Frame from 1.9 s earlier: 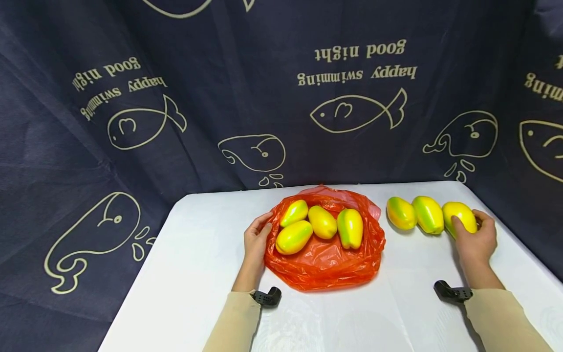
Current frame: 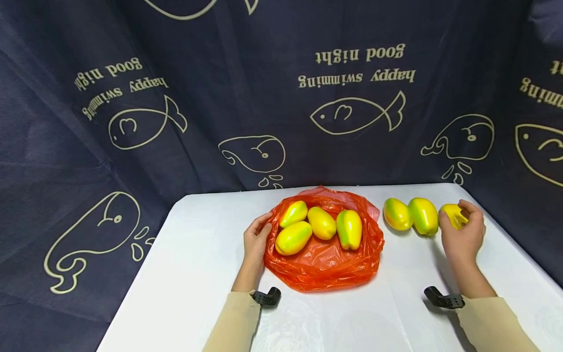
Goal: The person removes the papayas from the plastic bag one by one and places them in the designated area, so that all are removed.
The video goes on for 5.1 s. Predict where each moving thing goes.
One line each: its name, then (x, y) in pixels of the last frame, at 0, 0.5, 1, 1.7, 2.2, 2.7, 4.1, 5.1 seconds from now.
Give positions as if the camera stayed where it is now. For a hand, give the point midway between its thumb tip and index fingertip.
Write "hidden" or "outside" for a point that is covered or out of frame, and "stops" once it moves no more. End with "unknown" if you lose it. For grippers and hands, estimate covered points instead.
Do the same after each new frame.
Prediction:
right hand: (457, 205) (429, 199) (403, 199) (366, 212) (341, 224) (321, 230) (295, 242) (297, 244)

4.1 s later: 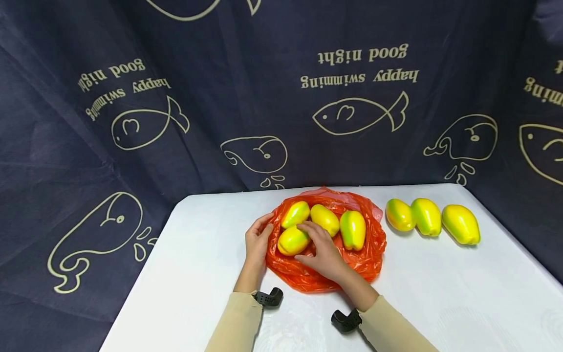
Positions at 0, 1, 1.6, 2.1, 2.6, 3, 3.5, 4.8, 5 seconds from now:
long yellow-green papaya: (295, 240) (294, 244) (297, 242) (305, 237) (317, 234) (330, 232) (345, 231) (410, 235) (420, 238)
right hand: (297, 243) (300, 245) (303, 244) (311, 238) (324, 236) (336, 234) (352, 234) (419, 238) (427, 241)

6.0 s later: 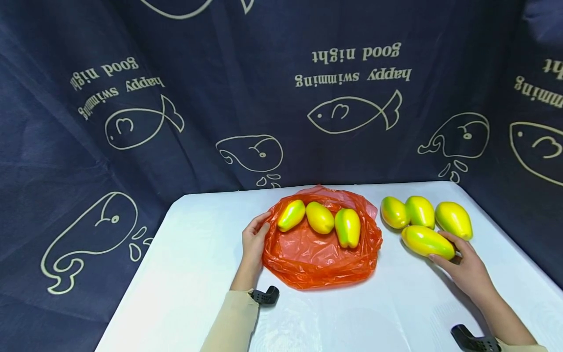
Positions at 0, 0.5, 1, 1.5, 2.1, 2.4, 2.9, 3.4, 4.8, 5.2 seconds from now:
left hand: (270, 218) (270, 218) (270, 218) (270, 218) (269, 218) (270, 219) (270, 219) (269, 219) (262, 210) (272, 201)
right hand: (437, 243) (441, 242) (444, 234) (420, 219) (384, 207) (376, 206) (368, 203) (368, 207) stops

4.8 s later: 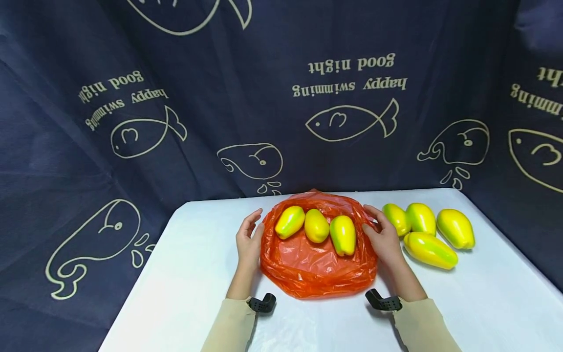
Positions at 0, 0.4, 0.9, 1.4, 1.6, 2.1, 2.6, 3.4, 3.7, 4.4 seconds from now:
slim yellow-green papaya: (289, 222) (289, 222) (289, 222) (291, 222) (291, 222) (291, 222) (291, 221) (291, 222) (291, 220) (285, 208)
left hand: (261, 217) (270, 207) (284, 204) (288, 208) (291, 209) (292, 211) (293, 215) (292, 218) (292, 217) (285, 207)

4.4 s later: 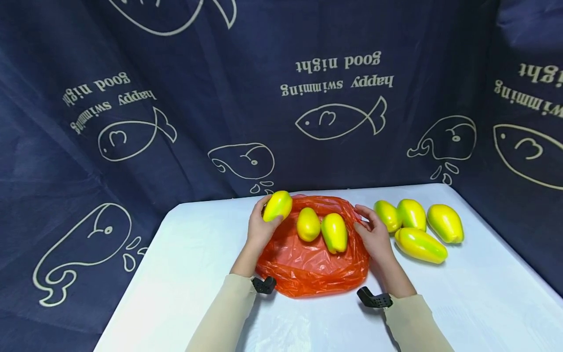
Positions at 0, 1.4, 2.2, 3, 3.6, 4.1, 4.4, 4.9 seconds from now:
slim yellow-green papaya: (277, 207) (238, 215) (238, 222) stops
left hand: (277, 206) (236, 213) (235, 221) (238, 221) (236, 220) (242, 209) (250, 202) (269, 199)

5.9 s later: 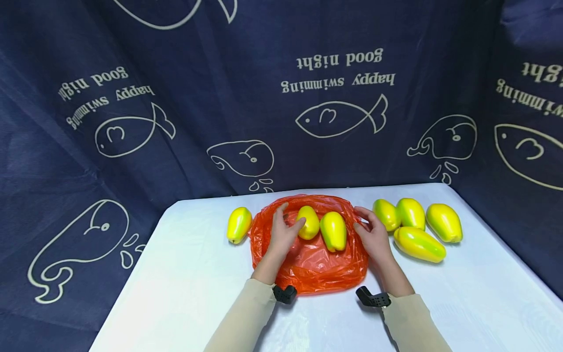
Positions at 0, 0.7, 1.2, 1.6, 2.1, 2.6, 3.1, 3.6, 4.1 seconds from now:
oval yellow papaya: (307, 222) (308, 222) (307, 220) (307, 219) (308, 219) (307, 218) (297, 216) (282, 208) (256, 202)
left hand: (296, 211) (306, 219) (306, 220) (301, 220) (305, 219) (302, 219) (292, 216) (277, 209) (252, 206)

